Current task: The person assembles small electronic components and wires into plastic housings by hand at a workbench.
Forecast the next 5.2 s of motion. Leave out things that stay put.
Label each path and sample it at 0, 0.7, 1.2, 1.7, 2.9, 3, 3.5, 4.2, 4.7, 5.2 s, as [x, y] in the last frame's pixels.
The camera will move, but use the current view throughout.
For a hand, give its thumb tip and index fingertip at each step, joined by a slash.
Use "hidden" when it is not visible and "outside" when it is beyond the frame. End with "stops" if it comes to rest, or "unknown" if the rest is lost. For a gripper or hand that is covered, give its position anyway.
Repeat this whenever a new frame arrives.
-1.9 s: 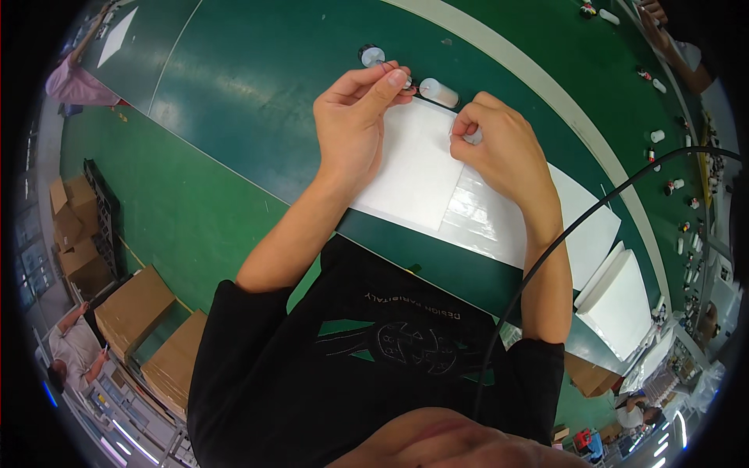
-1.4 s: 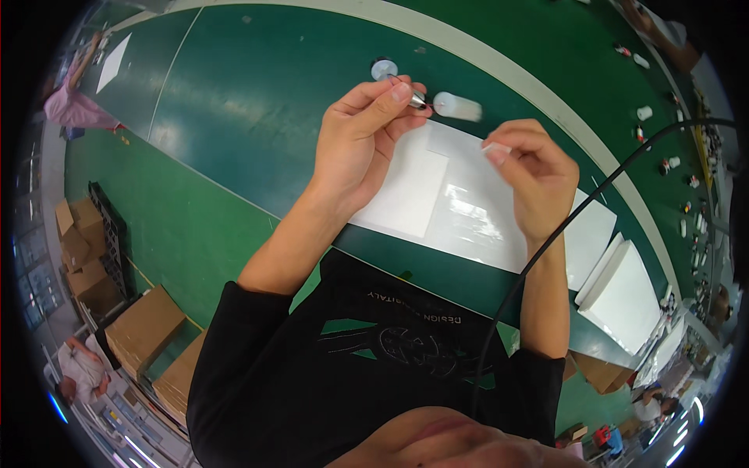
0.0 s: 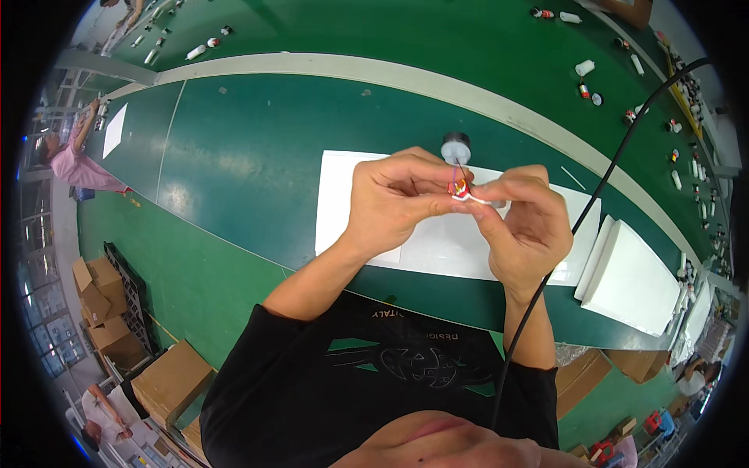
wired motor and battery assembly: [460, 188] [463, 265] [493, 170] [334, 23] stops
wired motor and battery assembly: [583, 88] [583, 88] [583, 88] [563, 54] [497, 159] [498, 159] [485, 164] [485, 166] [445, 124] [443, 136]
white foam adhesive strip: [472, 198] [478, 243] [488, 178] hidden hidden hidden hidden hidden hidden hidden
left hand: [455, 204]/[455, 175] [465, 251]/[484, 228] [476, 183]/[481, 163] [342, 65]/[341, 37] [476, 169]/[478, 145] [478, 171]/[478, 145] [472, 160]/[473, 152] [477, 168]/[476, 162] [435, 118]/[432, 109] [453, 129]/[450, 120]
right hand: [469, 208]/[496, 182] [499, 241]/[473, 196] [506, 172]/[489, 119] [551, 53]/[565, 63] [490, 196]/[502, 170] [490, 198]/[501, 173] [481, 212]/[480, 188] [493, 217]/[488, 188] [445, 211]/[443, 197] [455, 186]/[459, 184]

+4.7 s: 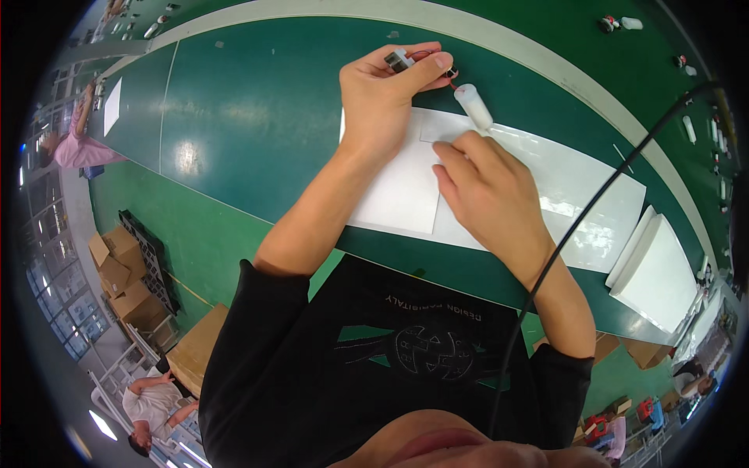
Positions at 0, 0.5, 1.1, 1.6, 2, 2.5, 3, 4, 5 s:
wired motor and battery assembly: [447, 69] [452, 80] [453, 64] [468, 75] [494, 108] [525, 146] [528, 147] [445, 50] outside
white foam adhesive strip: hidden hidden hidden [464, 148] [527, 165] [513, 169] [530, 159] [439, 49] hidden
left hand: [439, 61]/[436, 51] [463, 75]/[460, 64] [451, 56]/[447, 45] [464, 72]/[461, 56] [482, 99]/[485, 82] [514, 147]/[519, 133] [514, 159]/[522, 132] [402, 37]/[424, 28] [546, 151]/[569, 107]
right hand: [452, 170]/[450, 155] [467, 140]/[471, 137] [470, 154]/[479, 149] [474, 158]/[468, 149] [524, 179]/[539, 166] [506, 180]/[519, 168] [525, 168]/[535, 161] [472, 183]/[473, 169] [559, 168]/[589, 123]

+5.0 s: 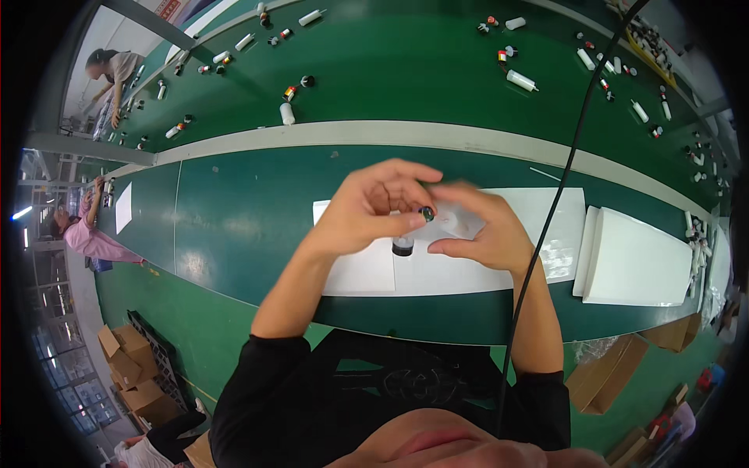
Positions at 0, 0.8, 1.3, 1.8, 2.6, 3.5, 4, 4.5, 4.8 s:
white label backing sheet: [451, 246] [451, 246] [451, 246] [451, 246] [451, 246] [471, 235] [475, 257] stops
wired motor and battery assembly: [425, 215] [412, 185] [403, 193] [397, 199] [340, 217] [367, 224] [391, 209] [479, 230] [495, 230]
white foam adhesive strip: hidden hidden hidden hidden hidden [427, 245] [444, 222] [482, 234] [483, 232]
left hand: [417, 210]/[431, 163] [401, 180]/[416, 161] [411, 194]/[417, 176] [405, 188]/[409, 179] [348, 199]/[339, 184] [360, 206]/[344, 193] [380, 195]/[376, 189] [463, 207]/[466, 201] [477, 214]/[480, 208]
right hand: [442, 218]/[451, 168] [432, 221]/[440, 191] [430, 223]/[430, 201] [429, 227]/[419, 205] [422, 230]/[425, 229] [433, 246]/[426, 242] [451, 223]/[454, 217] [486, 244]/[494, 229] [487, 242]/[492, 228]

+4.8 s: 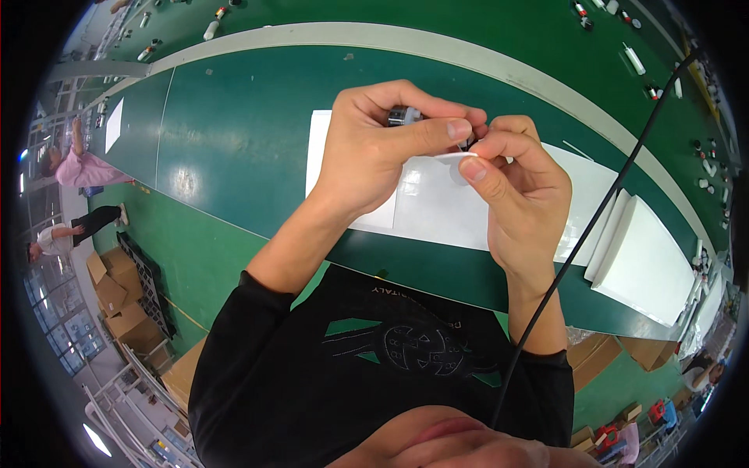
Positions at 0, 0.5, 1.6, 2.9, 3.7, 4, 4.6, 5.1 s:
wired motor and battery assembly: [463, 137] [475, 144] outside outside stops
wired motor and battery assembly: hidden hidden [609, 45] [466, 100] [465, 110] [412, 81] [328, 196] [389, 217]
white foam adhesive strip: [458, 156] [476, 150] hidden hidden hidden hidden hidden hidden
left hand: [454, 129]/[459, 121] [463, 158]/[466, 116] outside [475, 104]/[476, 76] [464, 95]/[462, 78] [403, 74]/[379, 41] [341, 201]/[336, 150] [387, 211]/[371, 161]
right hand: [461, 170]/[472, 152] [489, 152]/[493, 135] [609, 56]/[619, 48] [494, 158]/[511, 123] [490, 161]/[507, 122] [449, 190]/[450, 178] [364, 173]/[366, 160] [423, 149]/[425, 141]

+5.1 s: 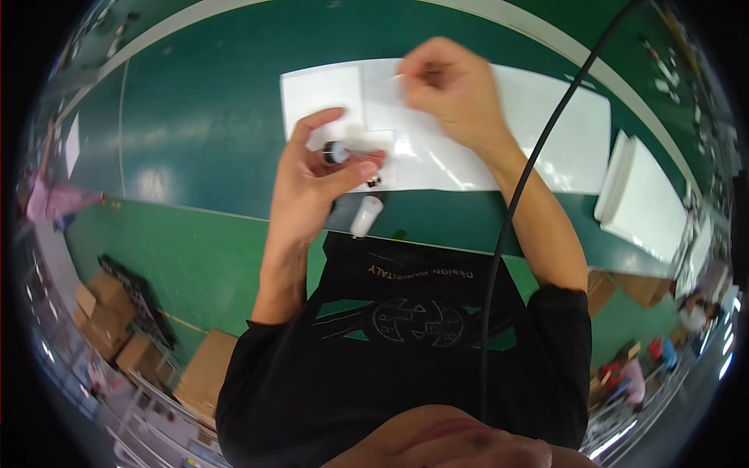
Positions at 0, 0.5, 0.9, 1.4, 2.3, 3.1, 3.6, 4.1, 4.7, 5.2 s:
white label backing sheet: [451, 135] [451, 135] [451, 135] [451, 135] [460, 122] [505, 130] [511, 127] stops
wired motor and battery assembly: [370, 174] [409, 88] [441, 99] [465, 111] outside stops
wired motor and battery assembly: hidden hidden hidden hidden [645, 26] [572, 18] outside [511, 54] stops
white foam adhesive strip: [398, 78] [441, 125] [453, 117] [470, 122] outside stops
left hand: [369, 167]/[342, 119] [413, 76]/[409, 65] [448, 94]/[444, 77] [473, 135]/[468, 79] [393, 146]/[397, 84] [464, 165]/[480, 128] [489, 112]/[502, 102] [471, 71]/[484, 83] [449, 52]/[469, 58] [453, 66]/[459, 48]
right hand: [397, 96]/[399, 87] [448, 135]/[456, 118] [455, 127]/[466, 111] [488, 127]/[471, 83] [541, 43]/[549, 25] [548, 37]/[562, 39] [531, 3]/outside [509, 113]/[491, 88] [474, 113]/[485, 84] [481, 107]/[491, 78]

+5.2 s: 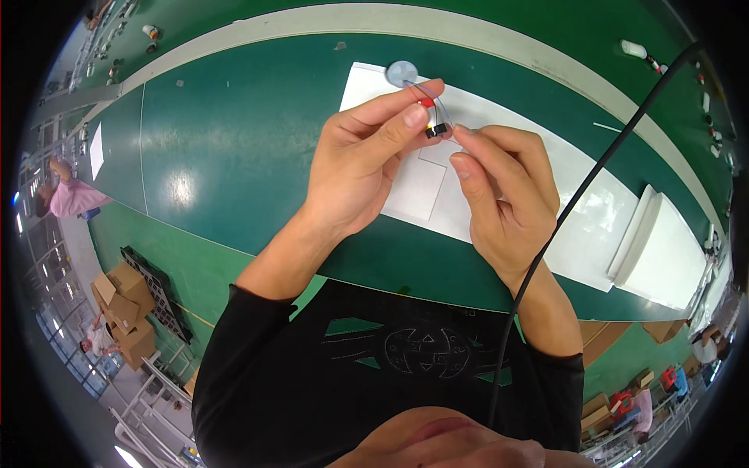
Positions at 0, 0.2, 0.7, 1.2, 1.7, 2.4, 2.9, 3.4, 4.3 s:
white label backing sheet: [480, 181] [480, 181] [480, 181] [480, 181] [480, 181] [475, 166] [490, 187] stops
wired motor and battery assembly: [433, 118] [442, 132] [431, 128] [313, 199] [342, 217] [327, 220] [415, 195] [512, 214] [588, 192]
white foam adhesive strip: hidden hidden hidden hidden hidden hidden [481, 192] [489, 185] [504, 152]
left hand: [414, 113]/[429, 86] [418, 126]/[428, 96] [416, 119]/[423, 102] [364, 154]/[363, 134] [383, 173]/[384, 162] [346, 181]/[346, 170] [404, 141]/[406, 125] [471, 159]/[476, 141] [493, 152]/[499, 105]
right hand: [451, 164]/[460, 129] [453, 166]/[460, 136] [451, 171]/[447, 148] [445, 168]/[450, 156] [468, 157]/[467, 156] [440, 158]/[443, 156] [480, 203]/[495, 185] [494, 198]/[508, 187] [511, 152]/[506, 146]

